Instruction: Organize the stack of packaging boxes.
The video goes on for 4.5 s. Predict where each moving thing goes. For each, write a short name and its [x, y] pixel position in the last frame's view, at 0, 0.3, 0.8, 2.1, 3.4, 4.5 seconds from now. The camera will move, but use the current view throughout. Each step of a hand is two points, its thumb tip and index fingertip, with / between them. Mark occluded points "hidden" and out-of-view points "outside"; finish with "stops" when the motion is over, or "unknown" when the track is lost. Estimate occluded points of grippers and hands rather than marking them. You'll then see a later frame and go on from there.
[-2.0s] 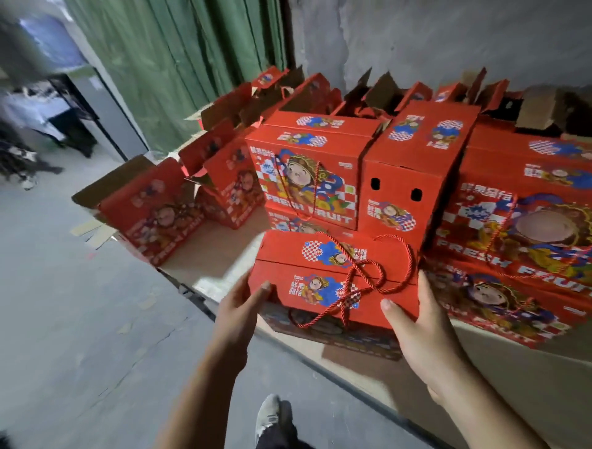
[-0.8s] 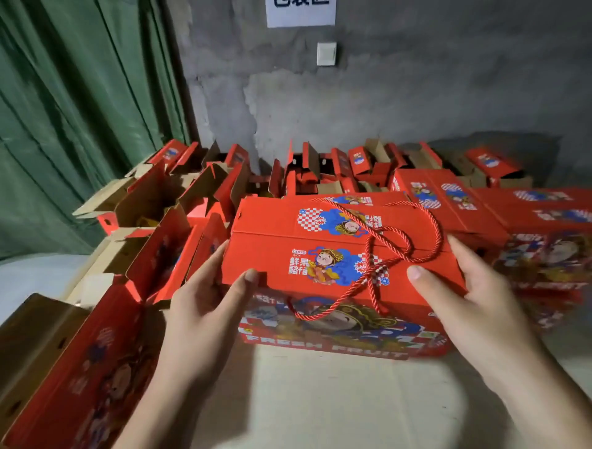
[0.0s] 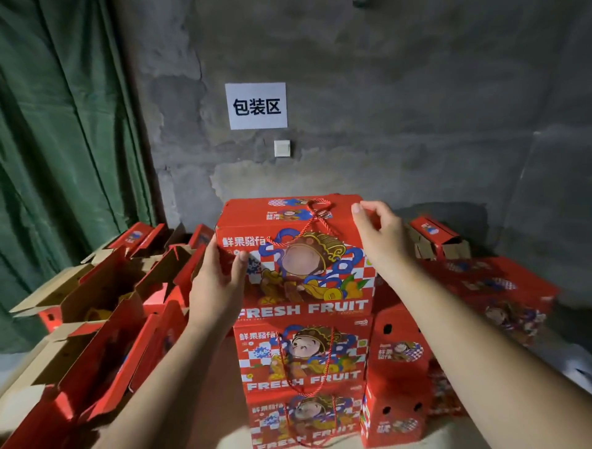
red fruit gift box with rope handles: [148, 361] [148, 361] [148, 361] [189, 435] outside outside
left hand: [243, 250]/[228, 235] [251, 260]/[237, 239] [207, 348]/[209, 330] outside/[124, 431] [400, 433]/[378, 440] outside/[393, 417]
right hand: [357, 201]/[360, 204] [369, 206]/[368, 202] [238, 350]/[255, 309] [267, 442]/[239, 436] [554, 437]/outside outside

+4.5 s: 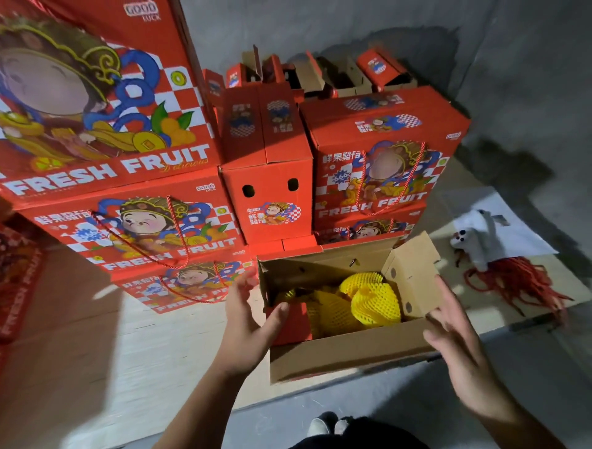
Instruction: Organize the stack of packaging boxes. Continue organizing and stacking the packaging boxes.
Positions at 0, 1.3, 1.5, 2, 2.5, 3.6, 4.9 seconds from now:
red fruit gift box with rope handles: [340, 307] [336, 304] [335, 305] [341, 302] [357, 306] stops
left hand: [284, 304]/[260, 277] [291, 303]/[250, 281] [285, 295]/[275, 291] [293, 300]/[255, 294] [306, 307]/[293, 275] [314, 285]/[299, 259] [293, 292]/[281, 290]
right hand: [427, 333]/[437, 280] [382, 273]/[397, 257] [381, 272]/[399, 248] [379, 286]/[387, 260] [372, 283]/[363, 247] [360, 324]/[355, 283] [377, 269]/[374, 258]

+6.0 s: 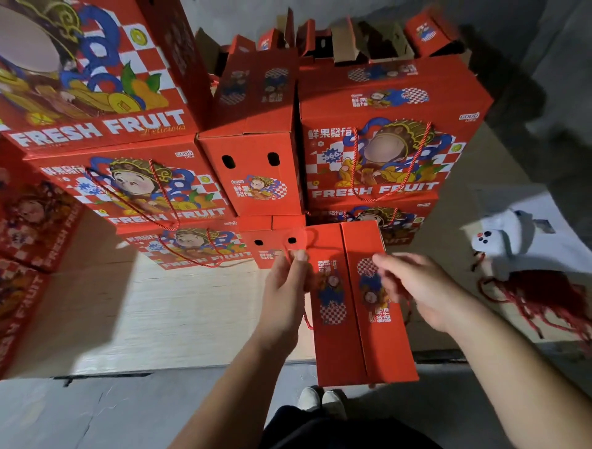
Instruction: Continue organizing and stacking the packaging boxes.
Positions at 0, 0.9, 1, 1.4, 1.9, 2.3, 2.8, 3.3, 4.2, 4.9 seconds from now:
red fruit gift box with rope handles: [356, 301] [359, 321] [361, 320] [339, 300] [355, 298] [388, 141] [319, 11] outside [303, 33] [303, 33]
left hand: [302, 250]/[314, 265] [267, 267]/[276, 272] [257, 260]/[269, 264] [250, 262]/[272, 265] [302, 293]/[293, 254] [254, 193]/[243, 64] outside outside [197, 89]/[216, 78] outside
right hand: [373, 256]/[376, 278] [341, 224]/[369, 266] [345, 213]/[368, 257] [327, 225]/[358, 260] [405, 302]/[415, 283] outside outside outside [224, 143]/[226, 77] outside

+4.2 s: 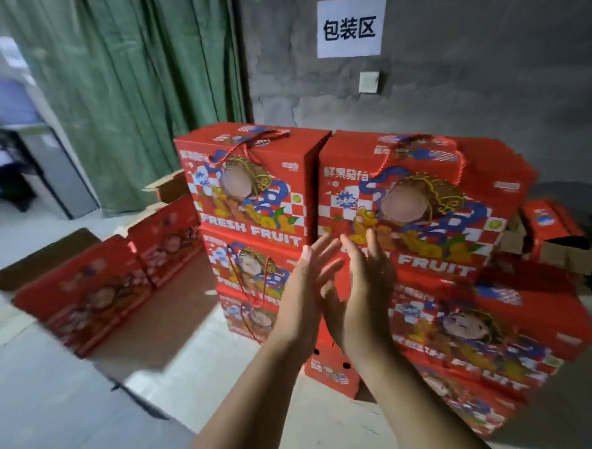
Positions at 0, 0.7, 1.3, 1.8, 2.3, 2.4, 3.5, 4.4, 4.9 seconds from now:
red fruit gift box with rope handles: [79, 292] [79, 292] [62, 288] [133, 331] [224, 379] [247, 389] [278, 402] [281, 398] [284, 404]
left hand: [327, 251]/[340, 238] [86, 299]/[88, 286] [27, 292]/[16, 282] [98, 314]/[113, 296] [197, 321]/[213, 316] [220, 327]/[240, 321] [234, 339]/[253, 336] [235, 327]/[248, 350] [230, 342]/[233, 330]
right hand: [327, 277]/[346, 237] [101, 323]/[105, 283] [82, 278]/[74, 285] [92, 338]/[89, 335] [169, 380]/[181, 376] [195, 383]/[205, 381] [308, 447]/[342, 398] outside/[344, 425] [324, 422]/[348, 421]

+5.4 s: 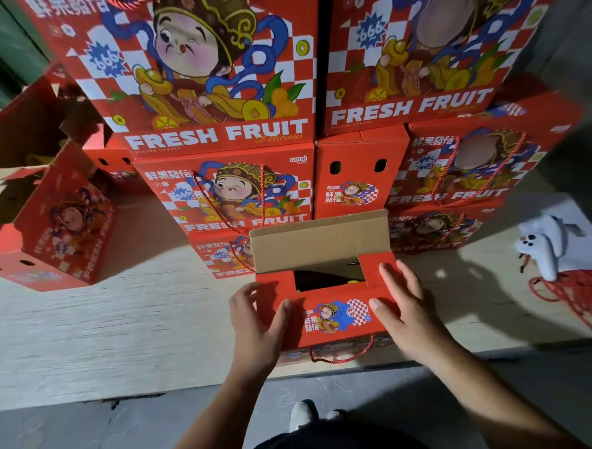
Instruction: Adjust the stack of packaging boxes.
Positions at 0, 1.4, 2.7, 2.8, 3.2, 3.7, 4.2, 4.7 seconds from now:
red fruit gift box with rope handles: [326, 301] [334, 306] [332, 308] [331, 309] [333, 309] [333, 307] [337, 308] [342, 326]
left hand: [286, 296]/[267, 283] [285, 299]/[241, 271] [320, 299]/[300, 258] [320, 300]/[298, 255] [318, 298]/[299, 257] [318, 289]/[300, 257] [293, 254]/[292, 271] [350, 331]/[306, 296]
right hand: [376, 299]/[382, 265] [398, 238]/[390, 249] [359, 297]/[354, 254] [355, 306]/[355, 256] [356, 281]/[347, 253] [321, 358]/[329, 294] [349, 349]/[365, 290] [339, 311]/[348, 268]

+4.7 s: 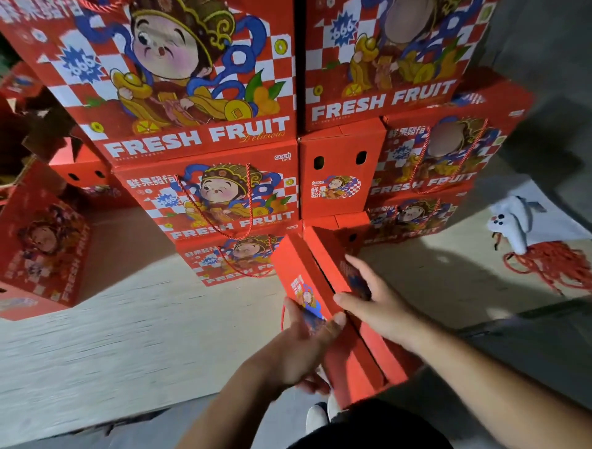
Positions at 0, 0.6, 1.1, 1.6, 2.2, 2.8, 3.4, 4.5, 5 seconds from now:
red fruit gift box with rope handles: [340, 315] [315, 322] [310, 313] [313, 311] [312, 310] [312, 309] [313, 305] stops
left hand: [350, 316]/[302, 290] [296, 364]/[295, 295] [315, 347]/[295, 287] [289, 292]/[278, 251] [290, 283]/[277, 251] [292, 292]/[269, 255] [258, 280]/[256, 274] [246, 272]/[258, 270] [241, 284]/[251, 275]
right hand: [336, 301]/[340, 259] [303, 291]/[266, 258] [310, 297]/[303, 255] [315, 292]/[299, 254] [318, 298]/[318, 247] [320, 287]/[320, 251] [345, 275]/[368, 246] [350, 258]/[371, 238] [320, 294]/[337, 248]

